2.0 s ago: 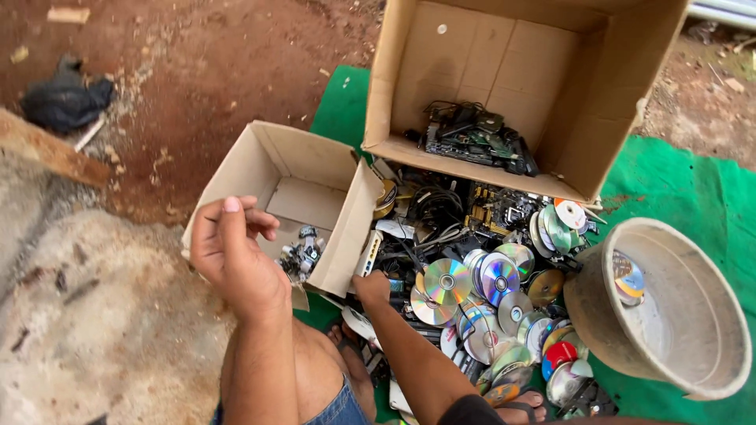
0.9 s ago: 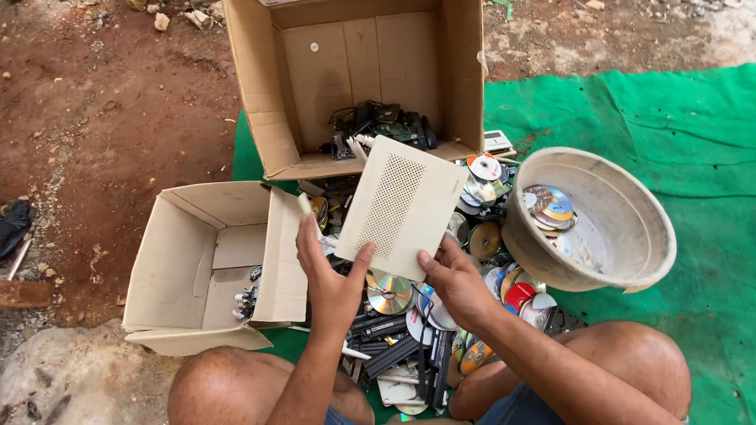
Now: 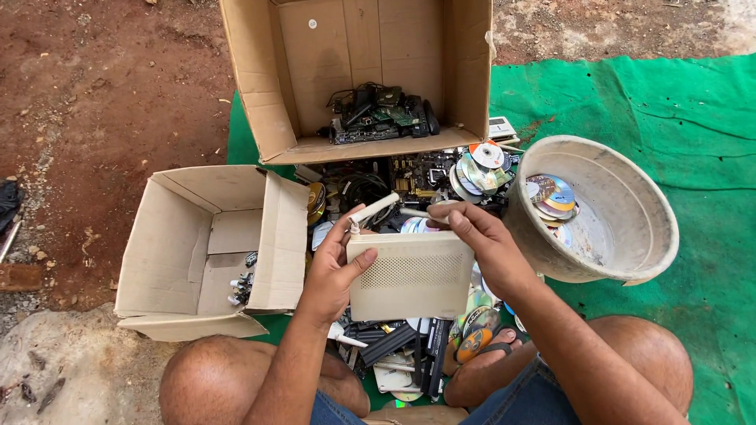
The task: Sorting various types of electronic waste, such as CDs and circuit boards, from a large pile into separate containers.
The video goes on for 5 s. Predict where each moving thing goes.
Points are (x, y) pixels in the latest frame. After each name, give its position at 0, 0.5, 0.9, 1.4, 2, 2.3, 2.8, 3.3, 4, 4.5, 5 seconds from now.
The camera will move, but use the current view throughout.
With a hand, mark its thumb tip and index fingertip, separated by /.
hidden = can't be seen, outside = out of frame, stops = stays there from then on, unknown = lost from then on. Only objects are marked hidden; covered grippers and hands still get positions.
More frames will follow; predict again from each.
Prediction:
white router with antennas: (409, 275) (418, 291) (413, 285) (405, 269) (407, 269) (403, 262) (412, 232) (414, 241) (405, 270) (412, 292) (409, 248)
left hand: (376, 251)/(362, 208) (375, 250)/(368, 220) (376, 248)/(354, 215) (357, 238)/(345, 218) (359, 234)/(351, 210) (354, 231)/(334, 204) (398, 292)/(391, 219) (389, 253)/(383, 219) (354, 256)/(366, 223) (355, 252)/(371, 234) (348, 233)/(372, 217)
right hand: (454, 213)/(434, 211) (459, 208)/(432, 214) (453, 214)/(427, 214) (445, 224)/(432, 200) (457, 216)/(445, 186) (450, 227)/(447, 191) (397, 285)/(379, 274) (400, 277)/(415, 229) (440, 249)/(428, 198) (442, 258)/(426, 206) (464, 227)/(463, 184)

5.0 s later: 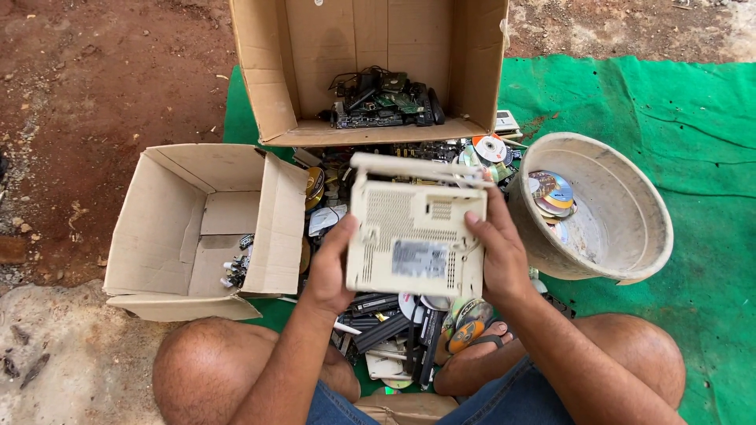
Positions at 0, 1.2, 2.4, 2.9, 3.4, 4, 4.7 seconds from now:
white router with antennas: (417, 238) (414, 175) (442, 99) (434, 89) stops
white disc with purple lettering: hidden (448, 245) (448, 245) (428, 219) (430, 220) (416, 225) (425, 229)
left hand: (355, 220)/(380, 205) (335, 210)/(340, 207) (385, 231)/(393, 231) (351, 212)/(363, 217) (348, 206)/(349, 205) (390, 233)/(390, 207) (395, 245)/(391, 201)
right hand: (474, 219)/(475, 176) (448, 185)/(478, 144) (423, 97)/(408, 70) (417, 216)/(433, 194) (421, 230)/(427, 227) (442, 230)/(437, 219) (480, 212)/(445, 210)

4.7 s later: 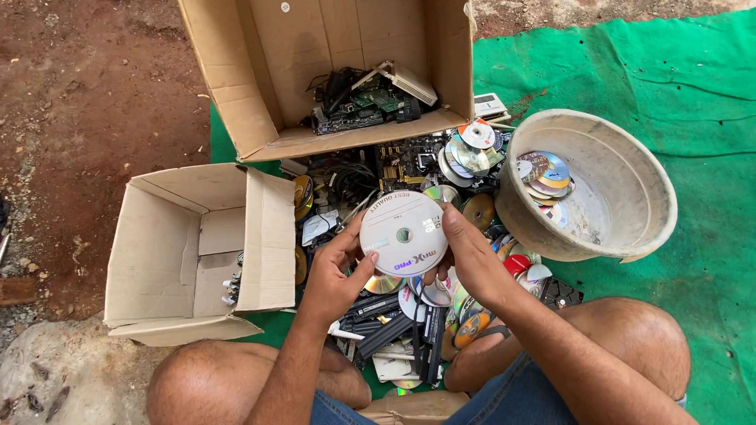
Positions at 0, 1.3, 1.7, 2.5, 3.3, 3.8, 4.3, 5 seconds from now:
white disc with purple lettering: (404, 234) (446, 169) (565, 128) (530, 220) stops
The Last Airbender DVD: hidden (428, 238) (428, 238) (428, 238) (428, 238) (428, 238) (425, 234) (387, 189)
round beige plastic basin: (588, 185) (588, 185) (588, 185) (588, 185) (588, 188) (586, 203) stops
left hand: (372, 255)/(365, 210) (362, 243)/(365, 230) (359, 240)/(361, 237) (379, 238)/(380, 233) (380, 237)/(385, 232) (377, 232)/(382, 227) (381, 233)/(384, 228) (376, 231)/(348, 200)
right hand: (453, 213)/(421, 213) (471, 182)/(478, 192) (575, 137)/(573, 135) (554, 195)/(562, 206) (501, 220)/(503, 223) (495, 212)/(504, 203) (424, 253)/(427, 212) (401, 182)/(397, 171)

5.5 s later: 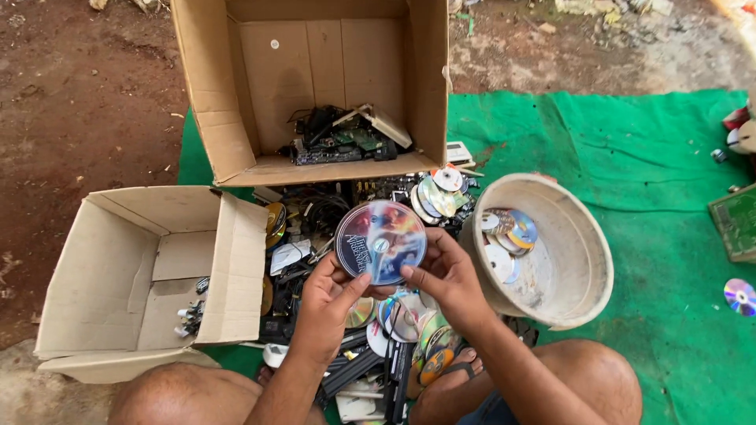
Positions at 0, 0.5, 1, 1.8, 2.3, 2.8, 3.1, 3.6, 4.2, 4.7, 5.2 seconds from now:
The Last Airbender DVD: (380, 243) (408, 259) (397, 246) (399, 247) (397, 248) (390, 269) (441, 216) (512, 225) (494, 230) stops
left hand: (370, 274)/(368, 256) (376, 281)/(378, 266) (372, 277)/(368, 266) (375, 280)/(370, 268) (374, 280)/(369, 269) (356, 272)/(369, 254) (356, 266)/(358, 243) (364, 279)/(366, 269) (384, 300)/(384, 292) (382, 310)/(376, 282) (368, 305)/(365, 270)
right hand: (402, 270)/(407, 243) (435, 251)/(427, 224) (425, 260)/(427, 217) (425, 260)/(427, 216) (424, 261)/(426, 217) (423, 261)/(417, 274) (464, 225)/(470, 209) (523, 222)/(520, 218) (535, 236)/(535, 238) (410, 203)/(421, 213) (382, 278)/(396, 253)

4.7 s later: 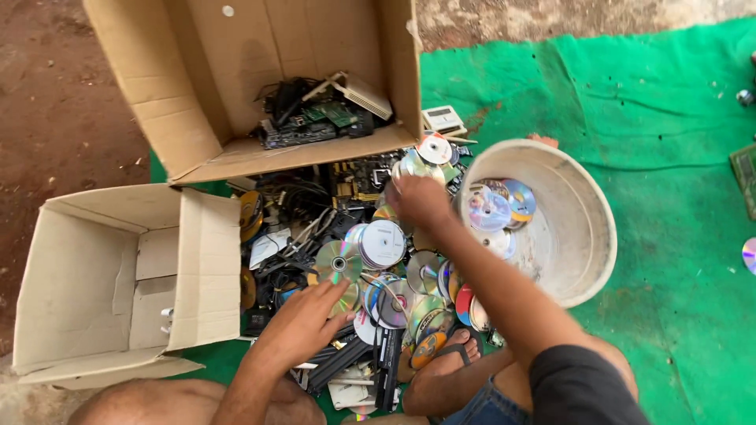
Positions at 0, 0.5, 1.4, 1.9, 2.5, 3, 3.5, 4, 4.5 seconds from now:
white Epson disc: (383, 242) (377, 242) (326, 263) (321, 250) (321, 245) (321, 244) (470, 146) (510, 206) (485, 197)
left hand: (354, 315)/(349, 282) (338, 310)/(335, 271) (298, 286)/(295, 253) (289, 269)/(287, 243) (292, 269)/(288, 243) (295, 270)/(289, 246) (308, 273)/(310, 256) (316, 262)/(315, 253) (322, 258)/(322, 252)
right hand: (388, 188)/(401, 196) (368, 266)/(382, 238) (355, 299)/(342, 300) (349, 270)/(350, 271) (352, 261)/(349, 267) (360, 258)/(354, 271) (505, 137)/(497, 141) (522, 210)/(521, 203) (513, 212)/(510, 199)

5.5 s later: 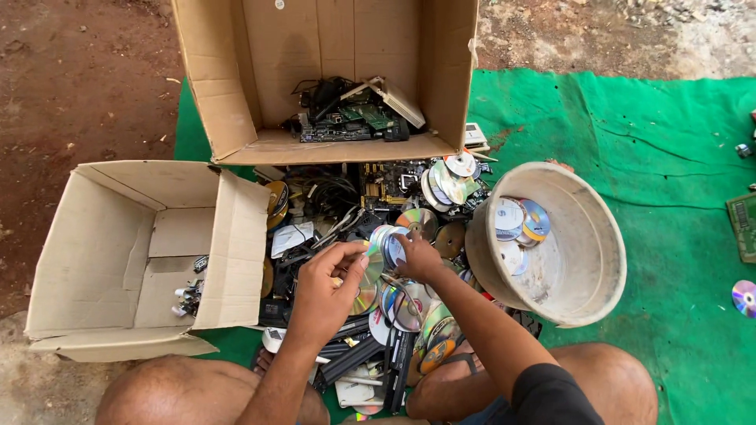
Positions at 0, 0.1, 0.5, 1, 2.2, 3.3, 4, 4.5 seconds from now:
pale blue Nusantara travel disc: (400, 246) (403, 247) (377, 218) (409, 273) (408, 244) (418, 278) (517, 182) (510, 225)
left hand: (362, 257)/(368, 249) (363, 257)/(368, 251) (353, 242)/(351, 229) (368, 265)/(376, 239) (372, 259)/(377, 230) (383, 266)/(385, 266) (385, 266)/(388, 257) (380, 269)/(384, 266)
right hand: (397, 263)/(395, 237) (403, 266)/(398, 245) (404, 244)/(382, 235) (470, 280)/(458, 250) (423, 269)/(436, 237) (424, 278)/(437, 274) (536, 190)/(539, 182) (527, 239)/(533, 236)

